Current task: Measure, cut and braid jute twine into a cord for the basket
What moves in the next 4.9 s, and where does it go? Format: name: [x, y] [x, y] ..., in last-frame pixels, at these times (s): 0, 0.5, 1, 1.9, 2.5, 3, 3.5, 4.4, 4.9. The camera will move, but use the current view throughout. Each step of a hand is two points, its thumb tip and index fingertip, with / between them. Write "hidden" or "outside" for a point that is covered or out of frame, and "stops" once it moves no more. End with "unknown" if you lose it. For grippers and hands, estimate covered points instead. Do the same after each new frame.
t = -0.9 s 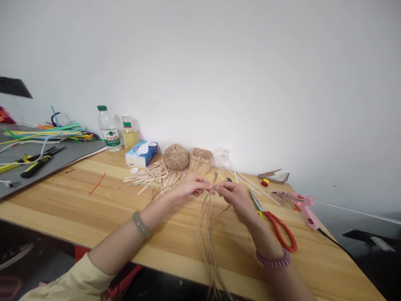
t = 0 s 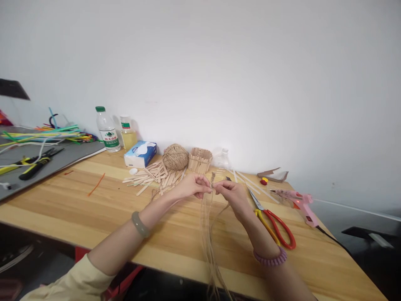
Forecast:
braided jute twine strands: [211, 192] [211, 192] [210, 192] [210, 192] [208, 189] [204, 192] [209, 190] [187, 172] [143, 144]
left hand: [214, 191]/[210, 188] [212, 189]/[209, 192] [213, 190]/[208, 193] [210, 187]/[202, 191] [206, 185]/[202, 189] [207, 182]/[203, 183] [211, 184]/[206, 187] [191, 164]/[186, 170] [147, 140]/[145, 141]
right hand: [215, 185]/[217, 193] [212, 185]/[212, 187] [210, 190]/[207, 194] [210, 192]/[211, 196] [217, 184]/[213, 186] [203, 195]/[202, 204] [212, 188]/[211, 191] unknown

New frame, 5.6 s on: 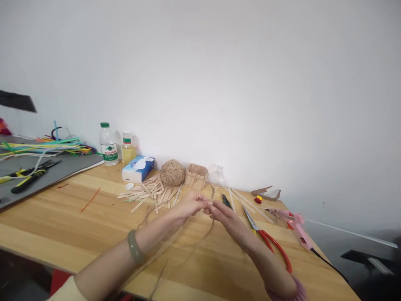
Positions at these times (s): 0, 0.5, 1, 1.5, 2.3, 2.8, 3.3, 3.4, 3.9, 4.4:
braided jute twine strands: [210, 207] [205, 206] [208, 201] [205, 204] [205, 205] [206, 206] [205, 206] [203, 206] [203, 206] [201, 203]
left hand: [212, 204]/[209, 213] [209, 207]/[206, 214] [209, 201]/[204, 210] [205, 204]/[204, 206] [206, 207]/[205, 208] [205, 206]/[209, 210] [206, 207]/[204, 201] [205, 203]/[202, 207] [206, 204]/[201, 211] [204, 198]/[200, 204]
right hand: [213, 209]/[208, 210] [206, 201]/[208, 213] [209, 195]/[209, 204] [205, 202]/[206, 207] [206, 200]/[208, 206] unknown

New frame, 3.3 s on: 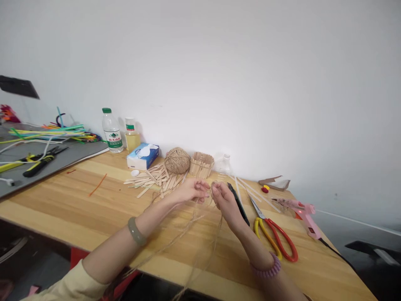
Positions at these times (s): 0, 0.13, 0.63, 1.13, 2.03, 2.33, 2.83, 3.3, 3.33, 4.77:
braided jute twine strands: [211, 195] [209, 194] [209, 194] [207, 191] [209, 194] [208, 193] [203, 194] [207, 195] stops
left hand: [213, 195]/[210, 190] [212, 192]/[208, 196] [213, 192]/[207, 199] [210, 186]/[206, 193] [211, 192]/[207, 197] [208, 191]/[205, 198] [206, 184]/[205, 190] [207, 188]/[202, 191] [207, 188]/[203, 192] [211, 195]/[208, 199]

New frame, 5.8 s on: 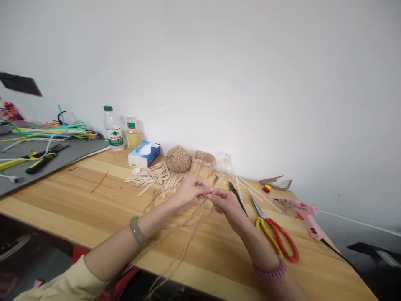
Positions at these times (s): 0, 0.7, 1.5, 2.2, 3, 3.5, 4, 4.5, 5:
braided jute twine strands: [209, 195] [211, 198] [208, 194] [211, 189] [211, 191] [213, 189] [217, 193] [213, 194] [213, 195]
left hand: [214, 190]/[210, 195] [212, 195]/[209, 197] [209, 189]/[206, 194] [206, 188]/[211, 190] [202, 190]/[210, 190] [216, 190]/[212, 194] [217, 195]/[214, 200] [217, 191]/[213, 195] [216, 192]/[212, 196]
right hand: [208, 195]/[210, 201] [210, 198]/[216, 202] [211, 192]/[213, 201] [225, 185]/[214, 196] [226, 204]/[227, 210] [221, 190]/[218, 187] [227, 182]/[223, 186] [210, 195]/[214, 202] [215, 190]/[218, 198]

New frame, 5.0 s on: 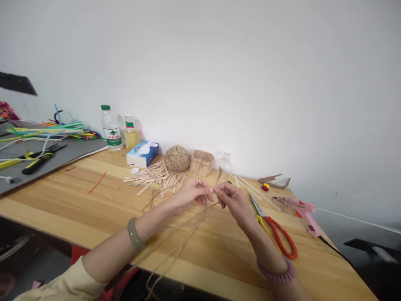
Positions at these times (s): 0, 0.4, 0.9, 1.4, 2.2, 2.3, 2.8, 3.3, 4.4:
left hand: [216, 191]/[212, 195] [214, 196]/[214, 198] [215, 197]/[211, 199] [214, 196]/[210, 199] [214, 190]/[205, 193] [214, 190]/[203, 193] [211, 195]/[205, 198] [206, 183]/[204, 188] [219, 198]/[214, 204]
right hand: [214, 189]/[217, 196] [215, 188]/[218, 197] [214, 190]/[217, 199] [213, 188]/[216, 191] [210, 203]/[221, 210] [210, 203]/[222, 210] [211, 202]/[222, 210] [215, 191]/[218, 203] [223, 180]/[218, 188]

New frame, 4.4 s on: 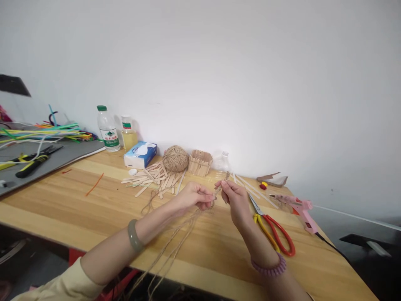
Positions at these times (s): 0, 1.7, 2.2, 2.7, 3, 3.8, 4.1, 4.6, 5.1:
braided jute twine strands: [216, 195] [82, 107] [187, 165] [215, 185] [218, 188] [216, 187] [215, 188] [213, 189] [209, 188]
left hand: [217, 198]/[212, 204] [83, 107]/[84, 102] [191, 157]/[189, 164] [219, 185]/[218, 191] [220, 189]/[217, 194] [210, 190]/[218, 190] [209, 189]/[215, 190] [209, 195]/[212, 191] [207, 185]/[205, 192]

